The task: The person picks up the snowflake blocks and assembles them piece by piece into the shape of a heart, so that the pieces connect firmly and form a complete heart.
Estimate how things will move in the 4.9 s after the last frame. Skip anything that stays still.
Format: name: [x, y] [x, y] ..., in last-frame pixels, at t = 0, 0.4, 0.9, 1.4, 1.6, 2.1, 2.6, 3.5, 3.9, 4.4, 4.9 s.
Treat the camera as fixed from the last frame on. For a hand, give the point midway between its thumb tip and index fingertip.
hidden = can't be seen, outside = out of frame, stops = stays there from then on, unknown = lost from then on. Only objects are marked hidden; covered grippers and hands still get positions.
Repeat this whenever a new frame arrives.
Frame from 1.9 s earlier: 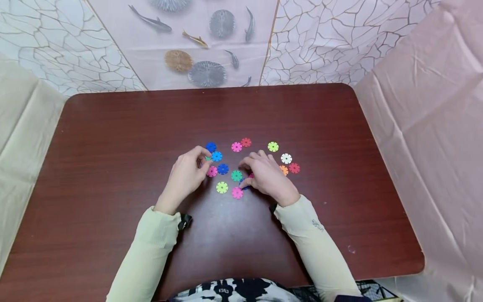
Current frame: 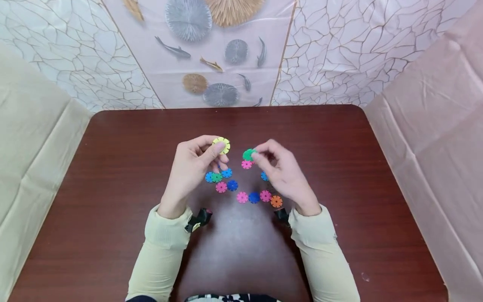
yellow-green snowflake block: [222, 145] [232, 152] [236, 156] [237, 157] [237, 156] [238, 156] [240, 158] [232, 148] [221, 141] [225, 145] [228, 148]
green snowflake block: [250, 155] [260, 148] [256, 154] [252, 155] [252, 155] [250, 156] [248, 158] [243, 150] [230, 150] [229, 156] [226, 159]
left hand: [232, 146] [237, 150] [240, 152] [240, 152] [241, 152] [242, 152] [245, 154] [239, 145] [226, 138] [231, 139] [233, 145]
right hand: [256, 158] [262, 151] [257, 156] [255, 157] [255, 156] [254, 156] [254, 155] [255, 155] [265, 165] [269, 174] [270, 172]

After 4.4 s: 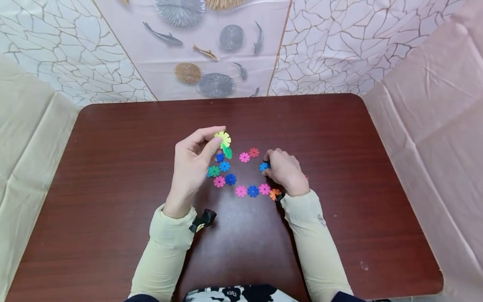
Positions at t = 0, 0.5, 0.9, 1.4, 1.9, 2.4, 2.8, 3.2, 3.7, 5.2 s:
yellow-green snowflake block: [222, 140] [225, 144] [227, 147] [229, 150] [228, 150] [230, 151] [232, 153] [234, 149] [233, 141] [206, 141]
green snowflake block: [227, 152] [224, 155] [225, 158] [226, 160] [226, 160] [227, 161] [228, 163] [229, 160] [230, 154] [217, 143]
light blue snowflake block: [265, 168] [264, 165] [253, 147] [243, 150] [241, 151] [243, 150] [239, 154] [243, 153] [245, 148] [202, 131]
left hand: [228, 133] [230, 140] [233, 143] [236, 144] [235, 144] [237, 144] [239, 146] [241, 144] [236, 143] [215, 127]
right hand: [268, 168] [269, 166] [255, 151] [247, 154] [246, 153] [246, 153] [246, 156] [249, 153] [251, 146] [249, 191]

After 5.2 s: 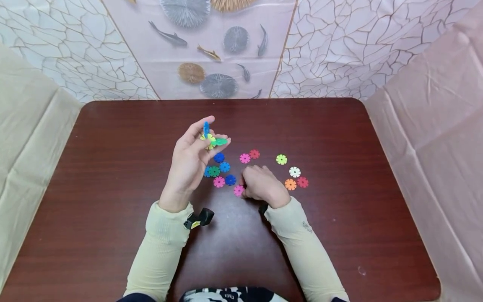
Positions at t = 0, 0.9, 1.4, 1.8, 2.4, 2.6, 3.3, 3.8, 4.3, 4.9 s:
yellow-green snowflake block: [208, 141] [213, 144] [223, 150] [226, 154] [225, 154] [217, 150] [213, 152] [211, 153] [209, 155] [210, 157]
green snowflake block: [220, 143] [226, 141] [235, 147] [237, 151] [236, 152] [228, 144] [219, 143] [217, 143] [214, 144] [215, 146]
light blue snowflake block: [206, 130] [207, 137] [216, 146] [219, 148] [218, 148] [209, 145] [205, 152] [204, 152] [202, 154] hidden
pink snowflake block: [239, 191] [254, 143] [250, 144] [247, 146] [244, 145] [238, 137] [224, 132] [221, 132] [218, 133] [219, 135]
dark blue snowflake block: [252, 192] [252, 192] [252, 192] [252, 192] [252, 192] [252, 192] [252, 192] [247, 186] [241, 160] [239, 145]
left hand: [218, 127] [224, 141] [239, 148] [246, 153] [245, 153] [238, 145] [225, 136] [224, 133] [221, 126] [221, 128]
right hand: [249, 192] [258, 142] [255, 143] [251, 144] [250, 145] [254, 147] [253, 187] [251, 188] [244, 165] [243, 149]

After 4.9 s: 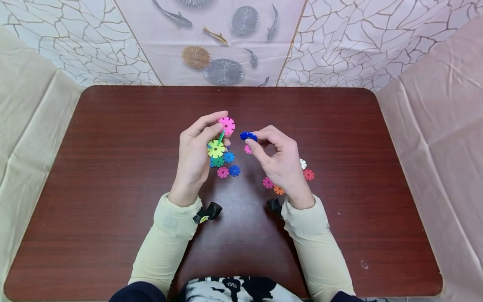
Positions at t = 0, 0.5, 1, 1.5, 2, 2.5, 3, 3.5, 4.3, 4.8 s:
yellow-green snowflake block: [216, 148] [218, 152] [218, 152] [221, 154] [224, 156] [222, 152] stops
green snowflake block: [221, 138] [224, 141] [225, 142] [227, 143] [229, 145] [228, 142] [223, 137] stops
pink snowflake block: [226, 126] [229, 130] [231, 131] [234, 132] [236, 134] [235, 130] [228, 126] stops
dark blue snowflake block: [248, 137] [244, 138] [245, 139] [247, 140] [247, 140] [248, 138] [242, 130] stops
pink snowflake block: [268, 182] [268, 182] [268, 182] [268, 182] [268, 182] [268, 182] [268, 182] [268, 175] [261, 138] [258, 138]
left hand: [229, 118] [233, 122] [235, 122] [238, 124] [241, 125] [239, 124] stops
right hand: [251, 141] [246, 142] [247, 142] [246, 142] [247, 143] [251, 139] [274, 172] [270, 179] [265, 138] [262, 138]

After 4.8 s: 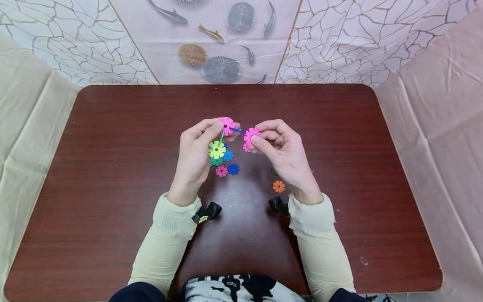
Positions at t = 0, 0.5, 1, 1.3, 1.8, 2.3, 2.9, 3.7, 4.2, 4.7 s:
yellow-green snowflake block: [217, 149] [217, 150] [220, 151] [222, 152] [213, 147] [208, 148] [203, 147] [202, 143] [208, 145] [212, 143]
green snowflake block: [222, 138] [223, 139] [225, 140] [227, 140] [217, 135] [213, 137] [209, 136] [205, 131] [212, 133] [215, 130]
light blue snowflake block: hidden hidden hidden hidden [205, 146] [200, 145] [196, 143] [196, 141] [202, 145] [205, 141]
pink snowflake block: [226, 126] [227, 127] [230, 129] [232, 129] [221, 123] [219, 125] [215, 125] [208, 118] [215, 121] [218, 117]
dark blue snowflake block: [237, 130] [239, 131] [241, 133] [242, 133] [233, 128] [230, 131] [226, 131] [220, 122] [227, 125] [230, 121]
pink snowflake block: [252, 137] [253, 135] [254, 137] [256, 136] [245, 131] [242, 137] [236, 139] [229, 126] [237, 130] [241, 127]
white snowflake block: [300, 161] [300, 161] [300, 161] [300, 161] [300, 161] [300, 161] [297, 164] [243, 143] [242, 143] [247, 139]
left hand: [232, 122] [234, 123] [236, 124] [238, 125] [228, 120] [225, 121] [219, 119] [213, 114] [219, 116] [225, 114]
right hand: [259, 136] [259, 135] [259, 137] [261, 136] [270, 131] [297, 158] [301, 161] [253, 146] [247, 146] [249, 143]

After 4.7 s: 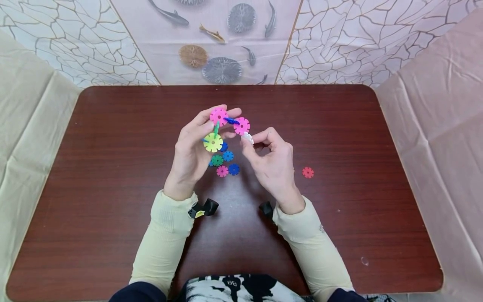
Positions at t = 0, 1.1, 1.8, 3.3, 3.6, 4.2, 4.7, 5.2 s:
yellow-green snowflake block: [213, 143] [204, 145] [202, 144] [197, 136] [201, 137] [202, 138] [202, 139] [205, 142]
green snowflake block: [216, 130] [207, 131] [207, 130] [197, 121] [200, 123] [202, 123] [203, 125] [206, 128]
light blue snowflake block: [206, 141] [187, 144] [184, 140] [179, 135] [185, 138] [186, 139] [187, 140] [191, 144]
pink snowflake block: [219, 117] [209, 118] [211, 117] [197, 110] [199, 110] [201, 111] [203, 112] [206, 114]
dark blue snowflake block: [231, 121] [223, 121] [224, 122] [210, 111] [213, 113] [214, 113] [217, 114] [219, 117]
pink snowflake block: [241, 126] [235, 128] [236, 127] [222, 114] [225, 115] [227, 116] [229, 118] [232, 119]
white snowflake block: [248, 138] [242, 141] [241, 140] [230, 125] [234, 127] [234, 128] [236, 130] [239, 131]
brown snowflake block: hidden hidden hidden [259, 141] [242, 142] stops
left hand: [225, 115] [232, 128] [229, 124] [219, 112] [223, 115] [225, 115] [227, 116] [232, 120]
right hand: [249, 143] [244, 147] [241, 147] [263, 141] [247, 140] stops

